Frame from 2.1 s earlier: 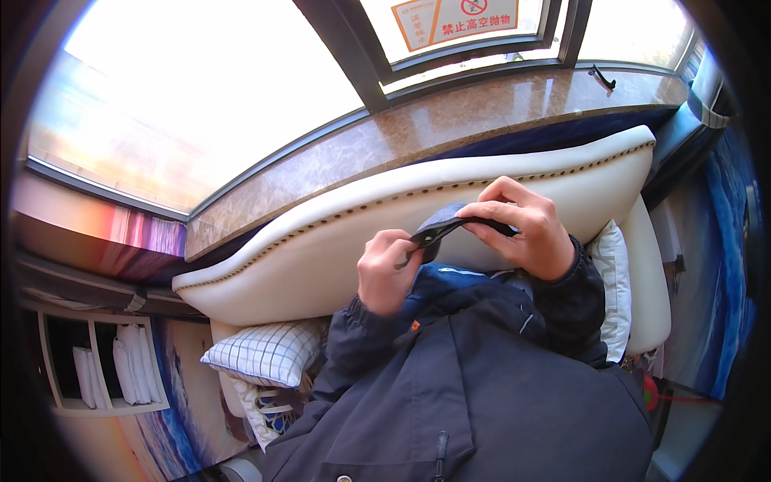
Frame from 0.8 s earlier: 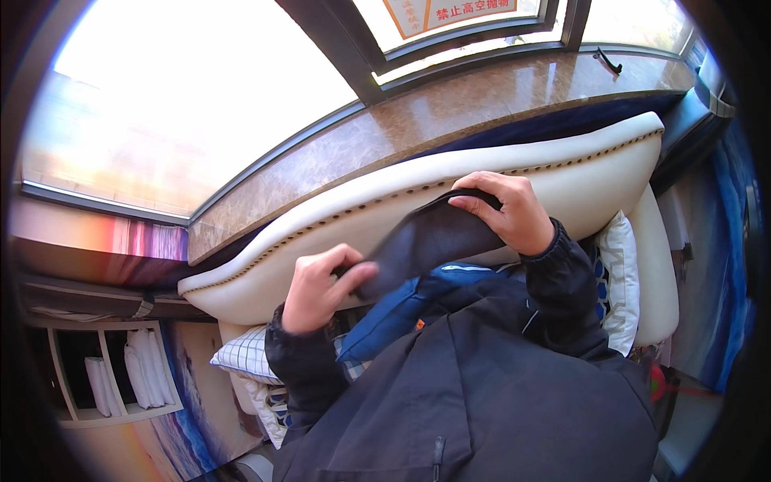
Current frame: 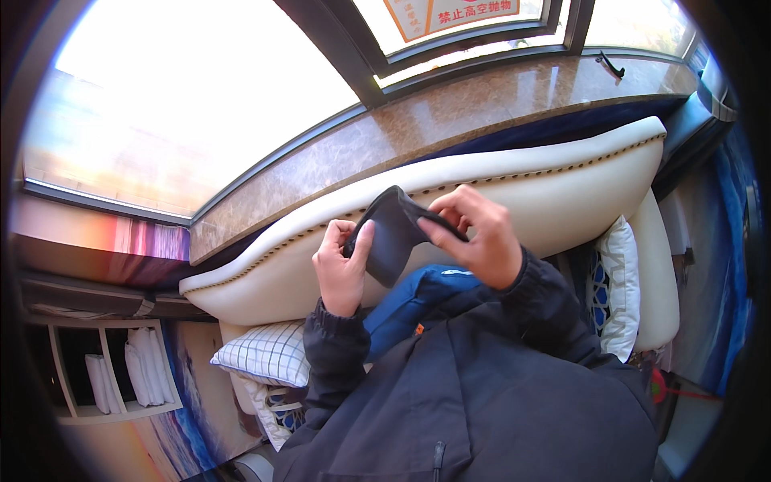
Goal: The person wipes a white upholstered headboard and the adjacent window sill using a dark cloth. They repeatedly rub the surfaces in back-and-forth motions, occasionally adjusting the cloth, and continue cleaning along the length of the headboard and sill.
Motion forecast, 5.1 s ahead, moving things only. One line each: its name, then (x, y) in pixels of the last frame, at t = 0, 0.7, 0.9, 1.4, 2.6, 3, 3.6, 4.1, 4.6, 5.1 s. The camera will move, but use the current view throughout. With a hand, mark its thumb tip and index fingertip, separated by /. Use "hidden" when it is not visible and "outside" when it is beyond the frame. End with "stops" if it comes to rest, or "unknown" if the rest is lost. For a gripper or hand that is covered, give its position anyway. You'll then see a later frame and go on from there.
dark gray cleaning cloth: (393, 231) (384, 233) (379, 237) (391, 251) (405, 238) (383, 141) (335, 156) (312, 177) (322, 179) (362, 154)
left hand: (369, 228)/(361, 237) (365, 262)/(357, 243) (361, 267)/(353, 250) (331, 275)/(329, 251) (339, 260)/(333, 231) (321, 213)/(313, 199) (328, 220)/(318, 203) (331, 215)/(321, 199) stops
right hand: (428, 224)/(436, 211) (399, 297)/(377, 251) (392, 309)/(370, 235) (403, 277)/(395, 231) (413, 213)/(400, 221) (378, 152)/(377, 132) (335, 179)/(334, 160) (322, 186)/(315, 179) (334, 192)/(321, 178) (366, 165)/(361, 148)

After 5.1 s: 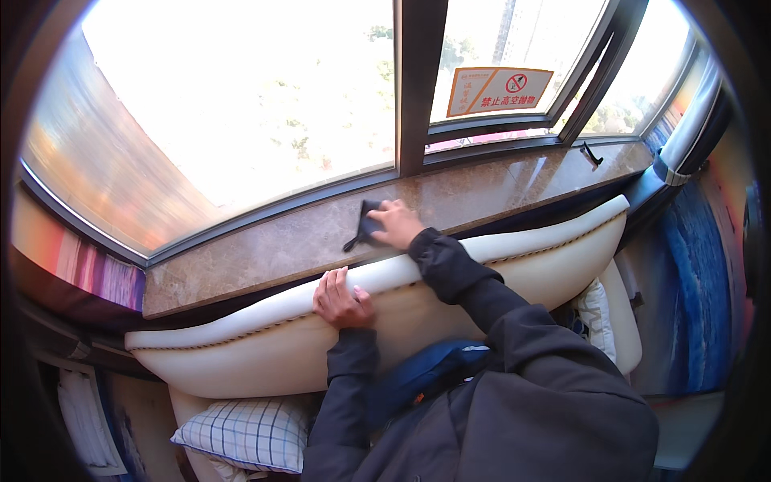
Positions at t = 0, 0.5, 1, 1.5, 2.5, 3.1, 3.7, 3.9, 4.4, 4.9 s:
dark gray cleaning cloth: (379, 222) (415, 199) (412, 198) (387, 221) (397, 219) (366, 229) (373, 209) (376, 208) (385, 202) (355, 215)
left hand: (357, 287)/(343, 269) (359, 288)/(345, 269) (358, 289)/(343, 270) (352, 289)/(339, 270) (356, 290)/(341, 269) (353, 290)/(338, 270) (352, 289)/(336, 269) (347, 284)/(334, 269) (395, 215)/(388, 198) (357, 229)/(350, 207)
right hand: (379, 234)/(374, 215) (404, 210)/(400, 194) (405, 205)/(401, 191) (387, 228)/(381, 214) (408, 230)/(391, 215) (383, 241)/(363, 229) (371, 222)/(360, 203) (403, 224)/(398, 205) (439, 250)/(440, 247) (439, 253)/(439, 250)

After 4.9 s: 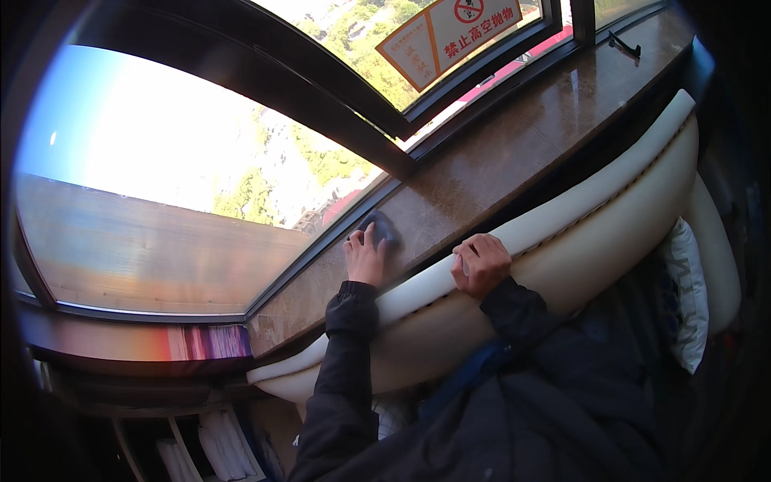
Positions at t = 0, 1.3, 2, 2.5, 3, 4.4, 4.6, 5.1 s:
dark gray cleaning cloth: (378, 234) (317, 279) (354, 242) (322, 273) (362, 254) (312, 286) (386, 241) (374, 252)
left hand: (390, 242)/(377, 222) (334, 267)/(319, 264) (375, 239)/(357, 231) (348, 269)/(341, 264) (377, 259)/(367, 244) (332, 275)/(320, 273) (398, 249)/(390, 232) (399, 261)/(381, 249)
right hand: (460, 256)/(460, 252) (475, 246)/(470, 240) stops

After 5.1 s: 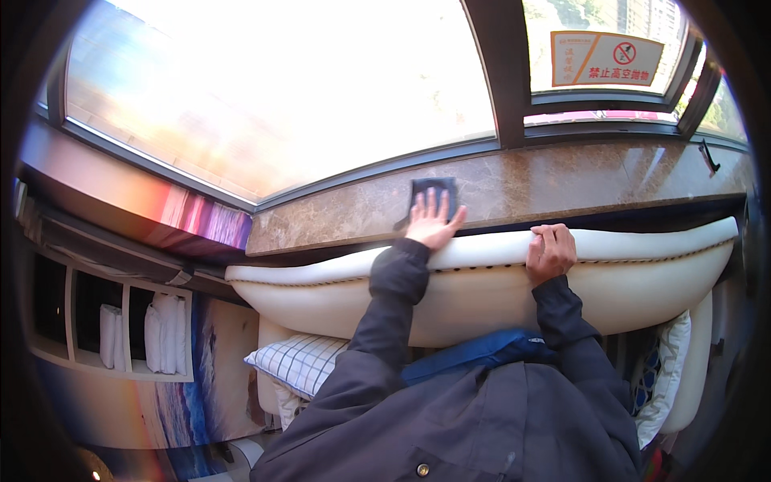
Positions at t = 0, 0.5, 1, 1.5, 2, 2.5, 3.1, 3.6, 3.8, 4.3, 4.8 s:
dark gray cleaning cloth: (434, 199) (420, 190) (355, 205) (346, 209) (350, 207) (399, 205) (501, 179) (501, 170) (433, 171) (389, 185) (473, 184)
left hand: (452, 219)/(436, 201) (447, 207)/(425, 185) (386, 203)/(370, 192) (376, 212)/(373, 197) (380, 210)/(365, 197) (403, 223)/(407, 203) (520, 208)/(510, 180) (506, 190)/(508, 171) (459, 179)/(454, 163) (411, 207)/(416, 186) (474, 208)/(479, 184)

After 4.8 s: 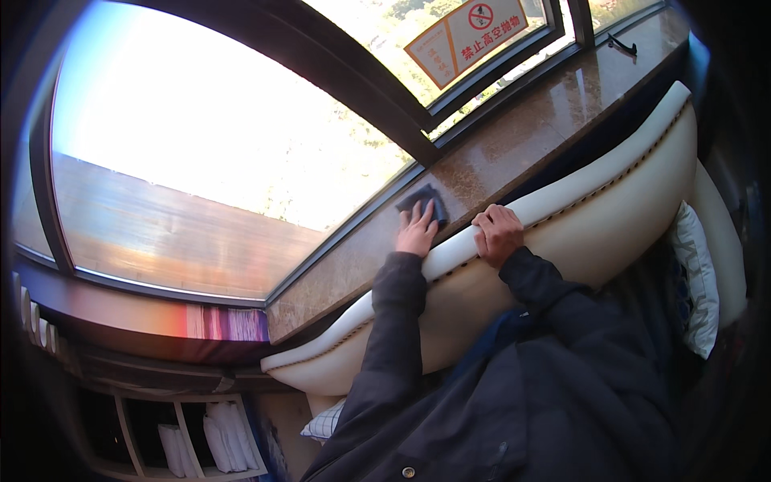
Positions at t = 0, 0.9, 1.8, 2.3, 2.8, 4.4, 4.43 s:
dark gray cleaning cloth: (423, 208) (342, 278) (444, 190) (363, 246) (322, 295) (390, 238) (378, 248)
left hand: (433, 228)/(429, 206) (360, 273)/(347, 264) (457, 202)/(446, 184) (381, 250)/(373, 236) (340, 290)/(332, 279) (410, 242)/(400, 230) (397, 248)/(386, 237)
right hand: (478, 229)/(478, 223) (485, 234)/(481, 224) (492, 223)/(488, 216) (494, 224)/(491, 216) (490, 226)/(487, 219) (490, 215)/(488, 211) (491, 215)/(489, 211)

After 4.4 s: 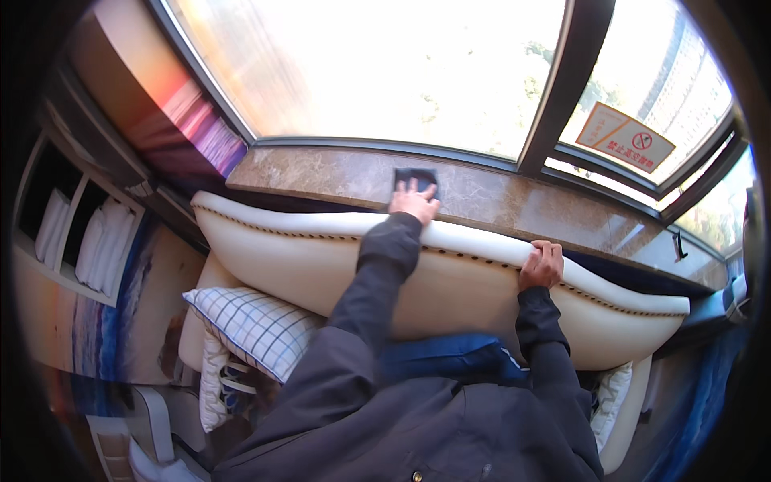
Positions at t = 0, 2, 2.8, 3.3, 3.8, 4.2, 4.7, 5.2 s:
dark gray cleaning cloth: (414, 187) (443, 195) (512, 215) (380, 175) (370, 178) (362, 174) stops
left hand: (433, 202)/(427, 185) (443, 213)/(448, 199) (499, 227)/(507, 218) (399, 193)/(395, 176) (388, 188)/(386, 174) (389, 205)/(393, 185) (395, 217)/(398, 210) (402, 234)/(397, 217)
right hand: (536, 249)/(535, 245) (531, 251)/(530, 245) (532, 252)/(530, 246) (531, 253)/(531, 246) (538, 254)/(536, 248) (537, 256)/(536, 248) (526, 250)/(527, 246) (505, 257)/(516, 244)

